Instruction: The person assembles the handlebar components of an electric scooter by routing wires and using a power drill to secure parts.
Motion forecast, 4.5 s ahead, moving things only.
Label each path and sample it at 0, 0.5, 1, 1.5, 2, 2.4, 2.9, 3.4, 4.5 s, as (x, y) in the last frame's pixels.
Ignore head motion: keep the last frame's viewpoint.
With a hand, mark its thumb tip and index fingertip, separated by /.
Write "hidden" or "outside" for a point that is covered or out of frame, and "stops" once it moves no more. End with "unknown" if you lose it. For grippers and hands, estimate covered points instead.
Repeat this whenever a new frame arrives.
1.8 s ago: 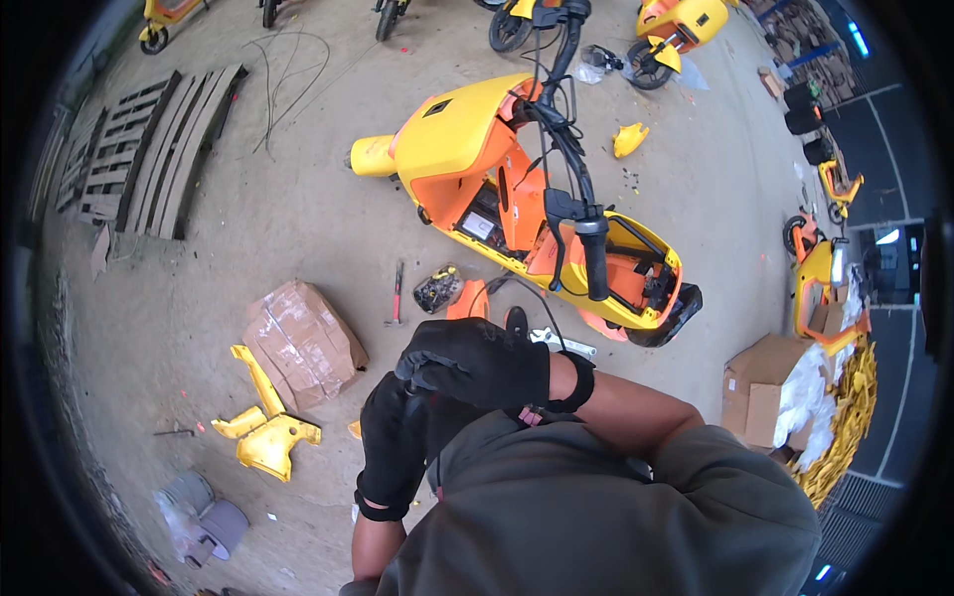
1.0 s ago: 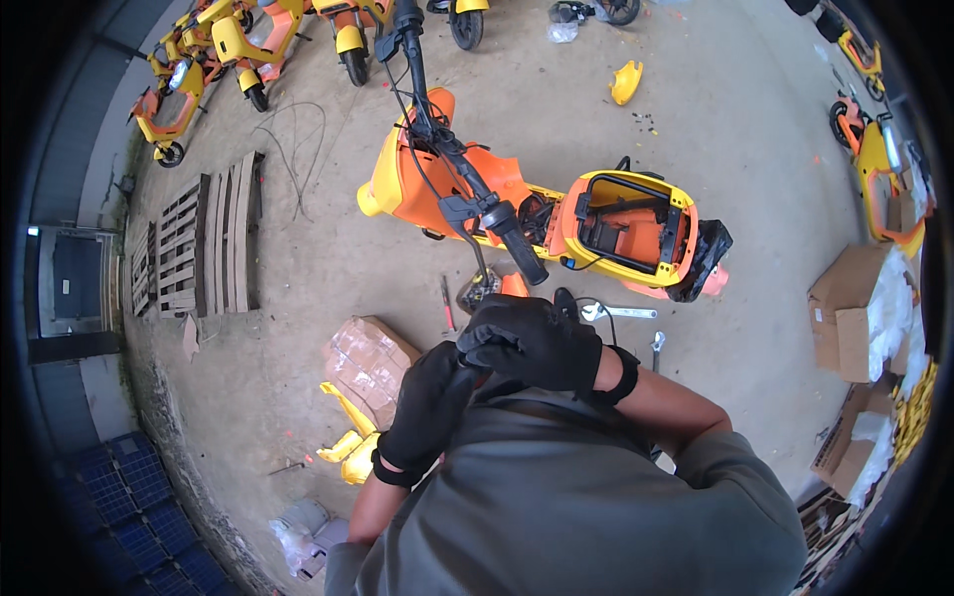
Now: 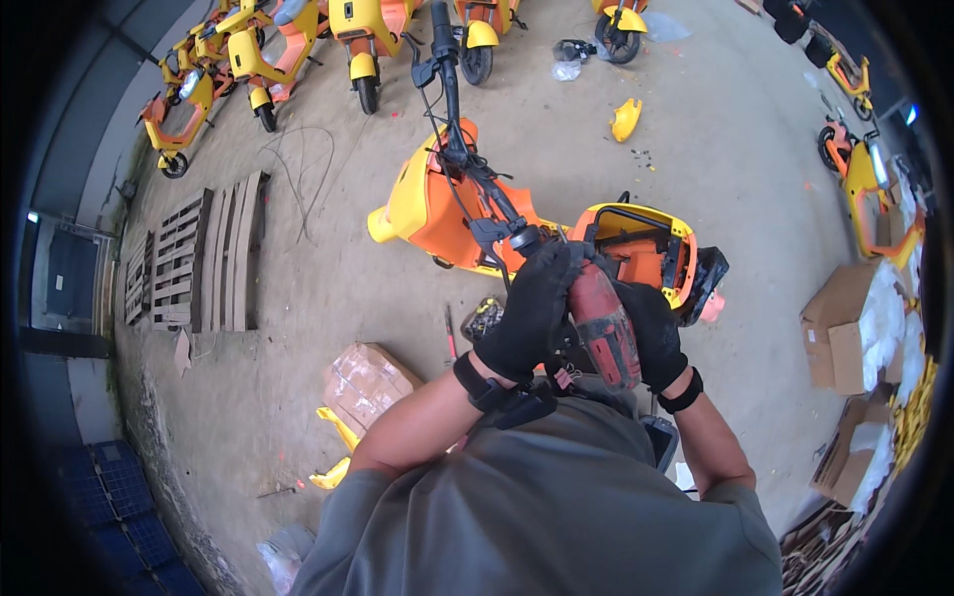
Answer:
red cordless power drill: (599, 320) (673, 242) (603, 225) (593, 215) (586, 217) (584, 217) (578, 222) stops
left hand: (571, 253)/(596, 256) (476, 263)/(465, 253) (516, 289)/(497, 280) (487, 261)/(452, 254) (475, 251)/(478, 256) stops
right hand: (609, 325)/(607, 285) (670, 273)/(651, 244) (615, 239)/(587, 238) (609, 229)/(577, 232) (603, 230)/(578, 240) (601, 229)/(572, 238) (595, 239)/(567, 240) stops

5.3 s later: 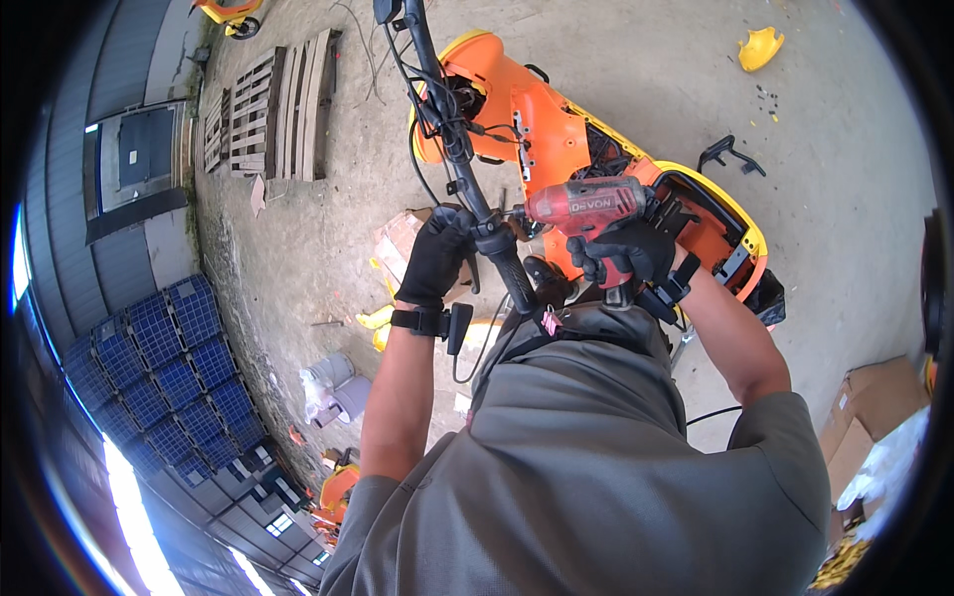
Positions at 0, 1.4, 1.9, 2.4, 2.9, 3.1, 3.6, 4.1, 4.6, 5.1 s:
right hand: (594, 247)/(569, 232) (604, 262)/(580, 236) (595, 267)/(567, 240) (599, 261)/(576, 224) stops

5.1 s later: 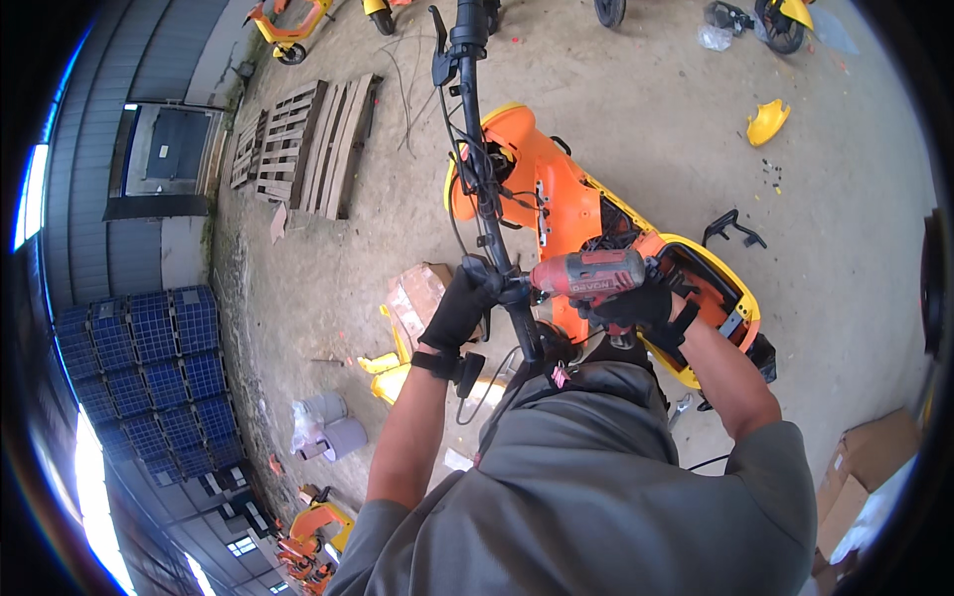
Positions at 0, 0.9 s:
red cordless power drill: (593, 279) (620, 272)
right hand: (597, 316)/(576, 280) (620, 306)/(601, 281)

